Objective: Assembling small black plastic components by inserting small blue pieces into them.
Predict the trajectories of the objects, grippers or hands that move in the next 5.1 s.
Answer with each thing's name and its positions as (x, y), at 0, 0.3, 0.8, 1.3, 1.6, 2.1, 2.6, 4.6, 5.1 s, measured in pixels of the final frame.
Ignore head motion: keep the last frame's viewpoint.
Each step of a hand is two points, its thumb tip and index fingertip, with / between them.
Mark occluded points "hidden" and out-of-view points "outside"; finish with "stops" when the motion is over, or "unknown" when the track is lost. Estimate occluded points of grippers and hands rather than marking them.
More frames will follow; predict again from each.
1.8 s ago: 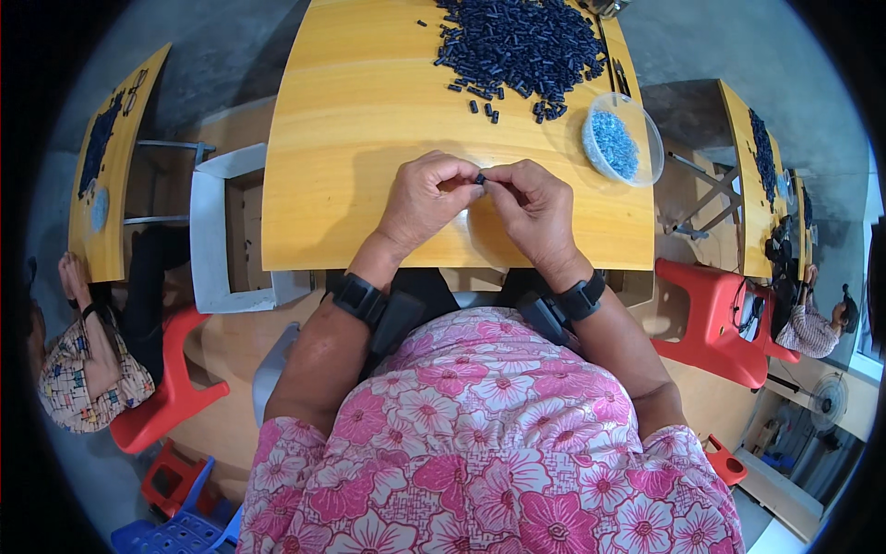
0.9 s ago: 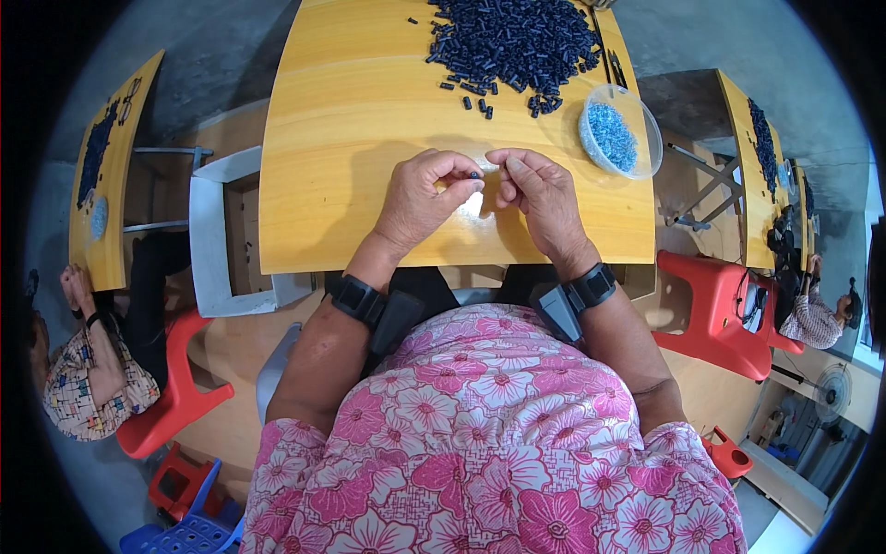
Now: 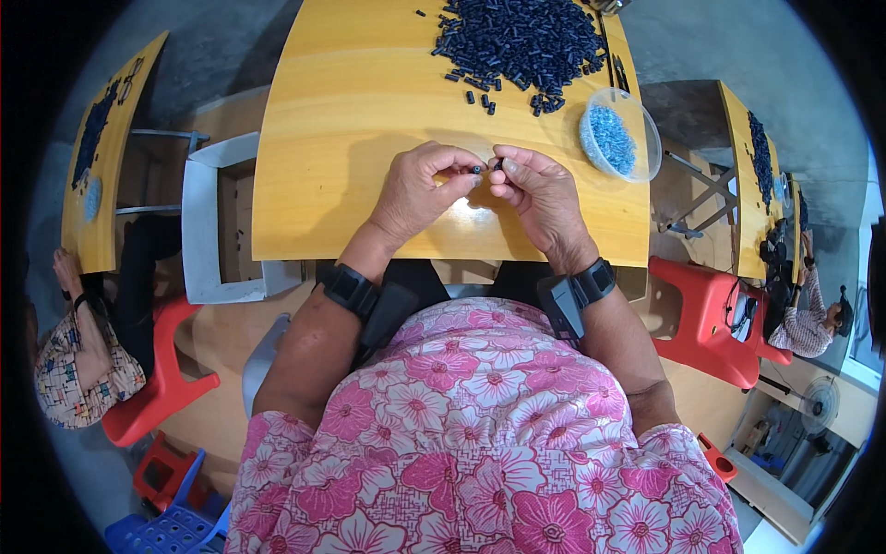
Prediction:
right hand: (508, 159)/(494, 151) (507, 160)/(494, 152) (505, 158)/(495, 155) (505, 164)/(499, 156) (501, 166)/(494, 156) (500, 167)/(494, 158) (494, 169)/(489, 159) (497, 156)/(481, 153) (492, 150)/(473, 140)

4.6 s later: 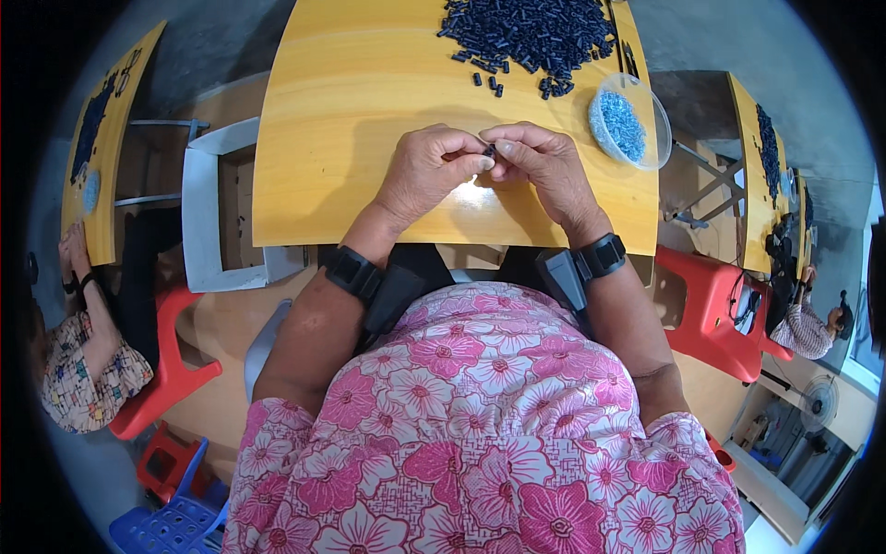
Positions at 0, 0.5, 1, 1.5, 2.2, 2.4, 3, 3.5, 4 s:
left hand: (482, 163)/(480, 158) (480, 153)/(482, 150) (479, 158)/(480, 155) (478, 158)/(480, 153) (479, 157)/(482, 155) (479, 156)/(481, 155) (479, 155)/(479, 147) (479, 161)/(484, 151) (501, 182)/(492, 141)
right hand: (505, 141)/(489, 138) (500, 135)/(481, 124) (492, 137)/(477, 134) (498, 135)/(478, 134) (496, 136)/(478, 141) (494, 136)/(477, 141) (509, 134)/(490, 159) (497, 145)/(485, 177) (494, 170)/(482, 170)

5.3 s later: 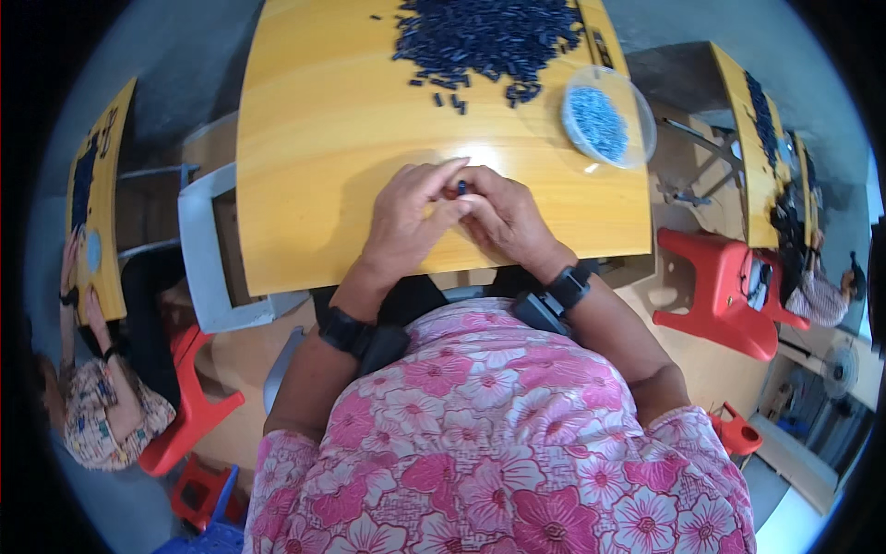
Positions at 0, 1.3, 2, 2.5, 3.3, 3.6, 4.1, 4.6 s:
small black plastic component: (461, 108) (461, 108) (461, 108) (461, 108) (451, 135) (440, 167) stops
left hand: (471, 208)/(464, 166) (440, 192)/(451, 172) (443, 178)/(445, 175) (445, 184)/(448, 179) (439, 164)/(439, 154) (435, 172)/(439, 165) stops
right hand: (462, 196)/(456, 184) (573, 174)/(567, 156) (538, 166)/(541, 154) (488, 143)/(486, 125) (458, 150)/(461, 132) (450, 183)/(446, 162) (453, 178)/(443, 163) (520, 147)/(514, 138)

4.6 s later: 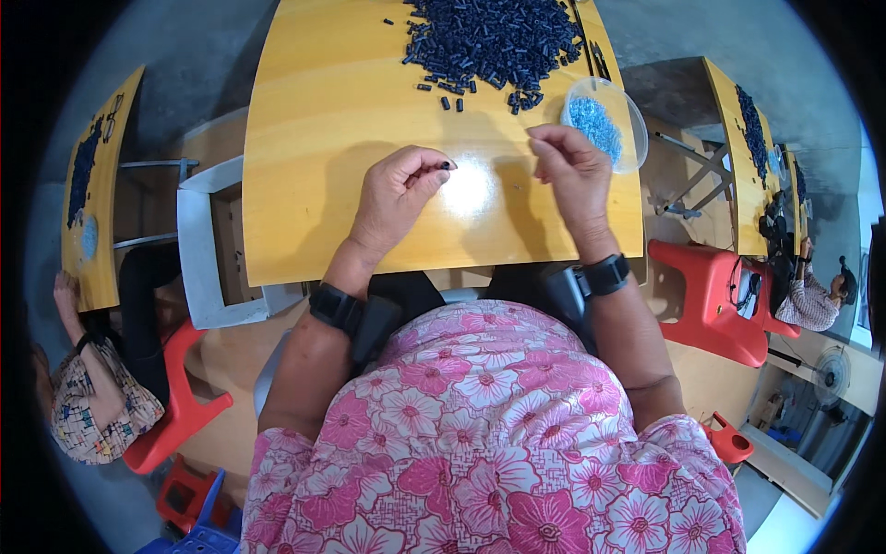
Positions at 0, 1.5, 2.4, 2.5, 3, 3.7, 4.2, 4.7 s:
small black plastic component: (446, 165) (456, 177) stops
left hand: (443, 177)/(444, 171) (455, 186)/(451, 178) stops
right hand: (522, 153)/(517, 144) (520, 186)/(523, 189) (521, 186)/(521, 178) (523, 184)/(522, 176) (526, 183)/(529, 188) (482, 179)/(485, 170) (480, 183)/(478, 176) (477, 189)/(473, 178)

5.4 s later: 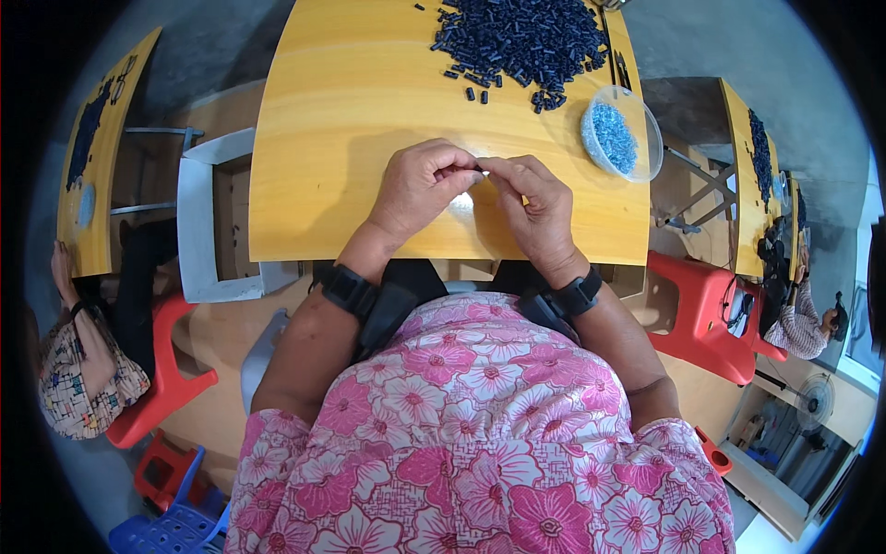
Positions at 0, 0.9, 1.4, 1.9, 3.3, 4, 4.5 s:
right hand: (499, 183)/(486, 161) (550, 148)/(561, 115) (546, 137)/(544, 112) (533, 113)/(539, 91) (533, 118)/(529, 113) (540, 139)/(536, 139) (536, 146)/(539, 150)

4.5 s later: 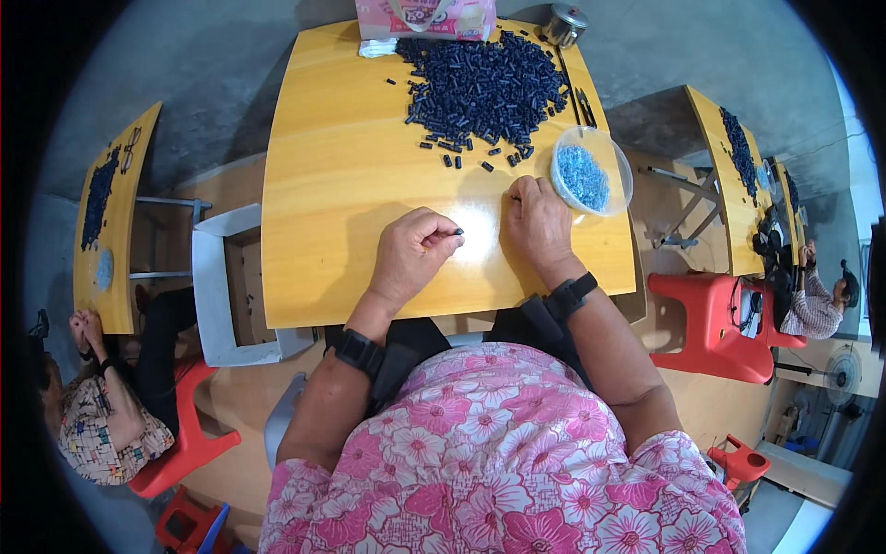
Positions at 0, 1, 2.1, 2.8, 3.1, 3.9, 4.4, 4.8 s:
right hand: (513, 197)/(516, 200) (478, 226)/(473, 213) (479, 224)/(474, 213) (478, 228)/(472, 213) stops

